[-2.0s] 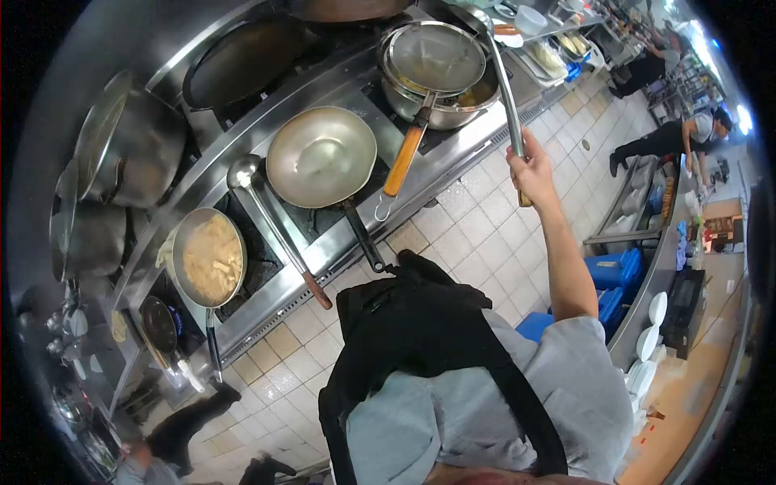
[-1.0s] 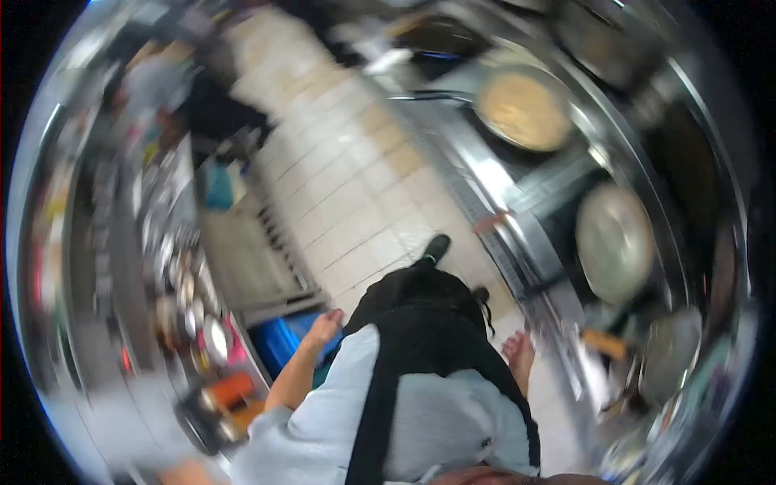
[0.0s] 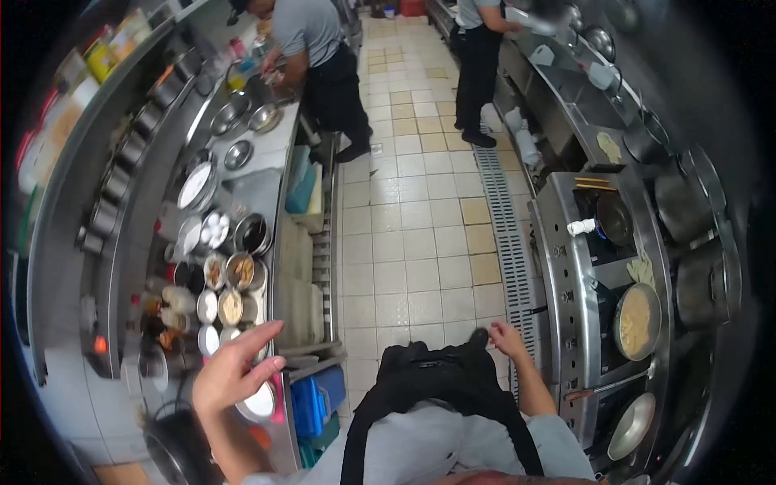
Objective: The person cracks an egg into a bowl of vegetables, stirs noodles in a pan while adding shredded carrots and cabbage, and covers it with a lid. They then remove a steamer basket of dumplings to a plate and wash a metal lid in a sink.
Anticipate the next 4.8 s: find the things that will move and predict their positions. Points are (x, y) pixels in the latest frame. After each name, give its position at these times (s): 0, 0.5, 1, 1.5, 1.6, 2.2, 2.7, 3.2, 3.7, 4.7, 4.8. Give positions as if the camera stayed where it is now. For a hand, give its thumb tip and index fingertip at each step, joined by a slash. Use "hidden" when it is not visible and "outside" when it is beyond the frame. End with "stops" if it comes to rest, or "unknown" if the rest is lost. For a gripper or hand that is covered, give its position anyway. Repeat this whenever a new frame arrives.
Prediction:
left hand: (284, 365)/(277, 329) (259, 240)/(249, 216) (179, 212)/(171, 202) (156, 185)/(153, 188) (155, 171)/(153, 169) (171, 81)/(166, 79) (143, 79)/(143, 77) (163, 79)/(157, 82) (142, 84)/(138, 84) (142, 113)/(134, 112) (143, 111)/(134, 112)
right hand: (494, 329)/(493, 327) (467, 259)/(468, 263) (354, 147)/(354, 150) (312, 147)/(312, 150) (301, 141)/(301, 144) (256, 129)/(260, 132) (248, 132)/(249, 136) (258, 127)/(261, 130) (189, 57)/(183, 58) (158, 87)/(154, 88) (160, 88)/(158, 87)

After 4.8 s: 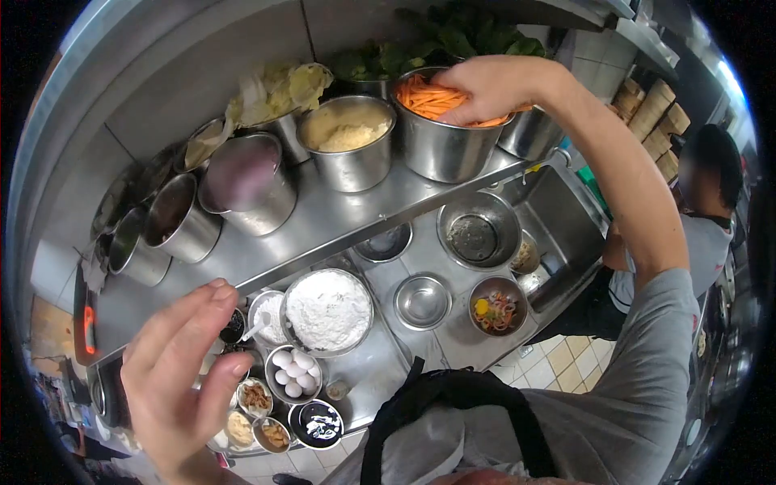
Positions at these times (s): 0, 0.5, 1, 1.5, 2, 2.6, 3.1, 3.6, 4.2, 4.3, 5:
handful of shredded carrots: (446, 97) (435, 62) (457, 43) (589, 181) (590, 279) (557, 305) (544, 308) (533, 310) (525, 314) stops
handful of shredded cabbage: hidden hidden hidden hidden hidden (538, 100) (543, 96) (550, 92) (556, 78) (549, 86) (537, 94)
left hand: (248, 363)/(220, 297) (265, 371)/(228, 295) (308, 356)/(274, 273) (530, 118)/(529, 99) (532, 73)/(524, 56) (553, 114)/(539, 81) (547, 101)/(536, 81) (544, 98)/(534, 83) (547, 83)/(547, 75) (538, 90)/(535, 78) (549, 97)/(530, 60)
right hand: (444, 123)/(447, 95) (432, 72)/(430, 48) (433, 31)/(430, 16) (596, 167)/(572, 158) (593, 269)/(580, 261) (559, 294)/(545, 290) (545, 300)/(531, 295) (534, 305)/(521, 301) (523, 311)/(512, 307) (522, 311)/(511, 308) (519, 315)/(510, 313)

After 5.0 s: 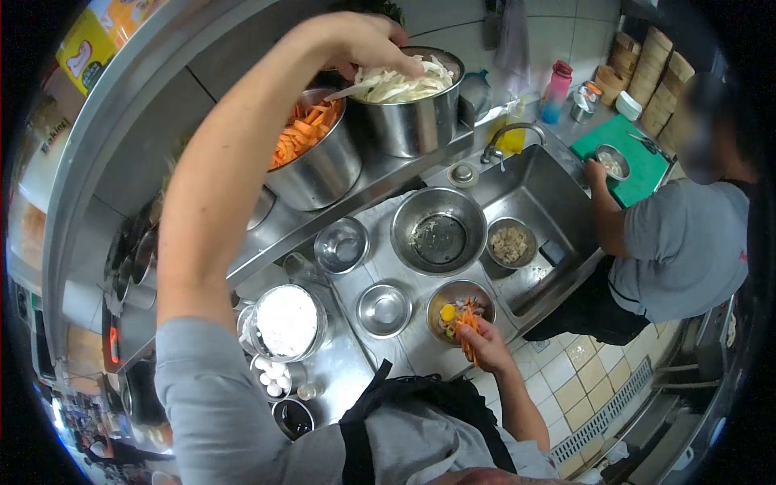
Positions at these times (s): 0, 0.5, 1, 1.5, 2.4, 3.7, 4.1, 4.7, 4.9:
handful of shredded carrots: (468, 331) (464, 330) (465, 333) (464, 335) (459, 337) (457, 348) (464, 355) (428, 372) (420, 395)
handful of shredded cabbage: (405, 80) (405, 80) (422, 78) (424, 70) (429, 70) (371, 39) (298, 27) (256, 175) (258, 354)
left hand: (407, 79)/(397, 42) (407, 77)/(372, 36) (423, 99)/(402, 74) (422, 84)/(414, 67) (419, 80)/(408, 65) (331, 25)/(347, 4) (282, 26)/(285, 13) (224, 165)/(223, 139) (225, 323)/(232, 321)
right hand: (463, 328)/(458, 325) (459, 329)/(452, 326) (460, 329)/(453, 329) (458, 331)/(452, 328) (454, 332)/(451, 335) (454, 336)/(449, 340) (463, 342)/(456, 339) (434, 354)/(429, 349) (417, 366)/(414, 360)

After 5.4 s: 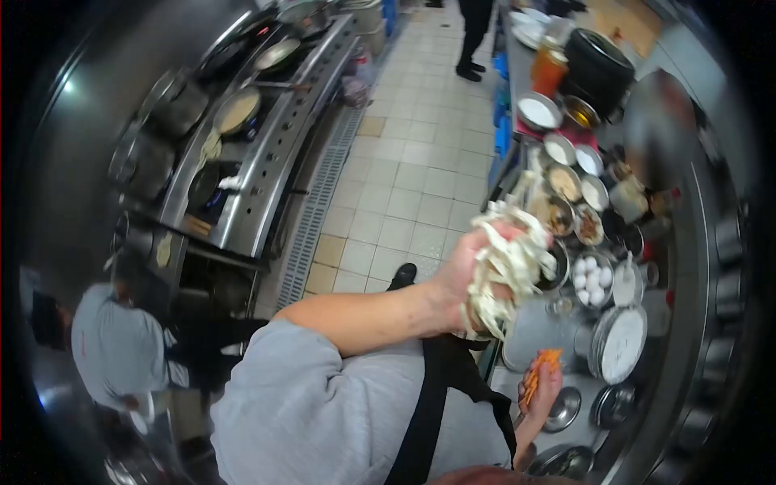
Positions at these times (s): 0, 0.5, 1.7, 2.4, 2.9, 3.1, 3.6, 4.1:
handful of shredded carrots: (540, 373) (398, 169) (227, 68) (220, 94) (216, 84) stops
handful of shredded cabbage: (507, 267) (263, 123) (186, 134) (177, 138) (207, 104) (229, 94) (241, 98) (241, 98)
left hand: (510, 227)/(543, 236) (261, 120)/(280, 110) (179, 138)/(180, 130) (172, 139)/(174, 132) (204, 107)/(209, 105) (226, 94)/(230, 96) (243, 101)/(244, 98) (238, 103)/(243, 98)
right hand: (543, 360)/(538, 352) (432, 180)/(425, 179) (249, 76)/(251, 81) (237, 102)/(241, 100) (241, 84)/(242, 85) (270, 83)/(272, 84) (336, 97)/(342, 100) (328, 117)/(333, 118)

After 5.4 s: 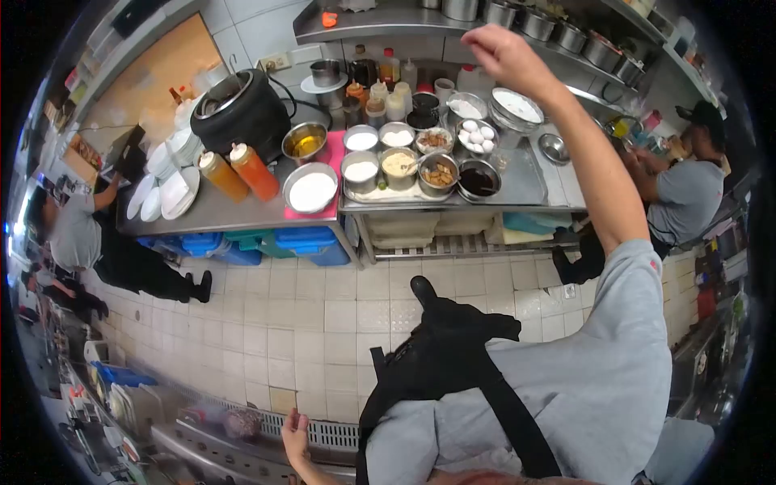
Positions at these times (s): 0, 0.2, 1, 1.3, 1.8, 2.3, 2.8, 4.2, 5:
pinch of chopped green onions: hidden hidden hidden hidden outside outside (311, 172) outside outside
left hand: (305, 417)/(295, 410) (306, 389)/(299, 385) (348, 348)/(350, 346) (336, 333)/(326, 328) (347, 332)/(341, 328) (373, 329)/(366, 332) (454, 369)/(450, 374) outside outside
right hand: (474, 48)/(468, 41) (479, 5)/(478, 4) (461, 4)/(457, 4) (464, 1)/(460, 1) outside outside (309, 169)/(302, 173) outside outside

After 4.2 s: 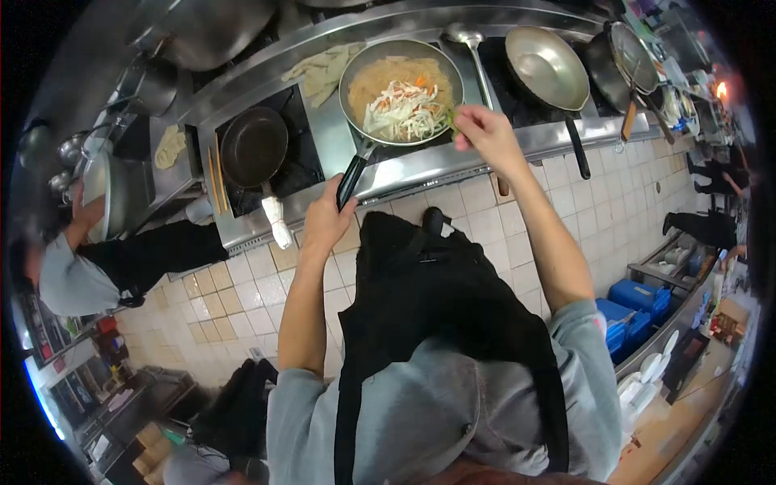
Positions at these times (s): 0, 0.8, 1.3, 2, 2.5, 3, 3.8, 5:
steel ladle with reddish-brown handle: (484, 87) (484, 87) (484, 87) (493, 95) (467, 109) (466, 127) (459, 138) (441, 127)
pinch of chopped green onions: (451, 120) (398, 121) (398, 121) (398, 121) (398, 121) (398, 121) hidden hidden
left hand: (356, 202)/(341, 180) (337, 112)/(333, 97) (395, 119)/(397, 99) (338, 172)/(321, 151) (360, 188)/(345, 170) (358, 184)/(346, 168) (358, 169)/(343, 146) (329, 167)/(324, 154)
right hand: (460, 120)/(454, 116) (400, 103)/(395, 97) (466, 112)/(473, 103) (494, 135)/(500, 121) (504, 169)/(503, 156) (525, 200)/(525, 183) (502, 201)/(504, 183) (489, 180)/(487, 156)

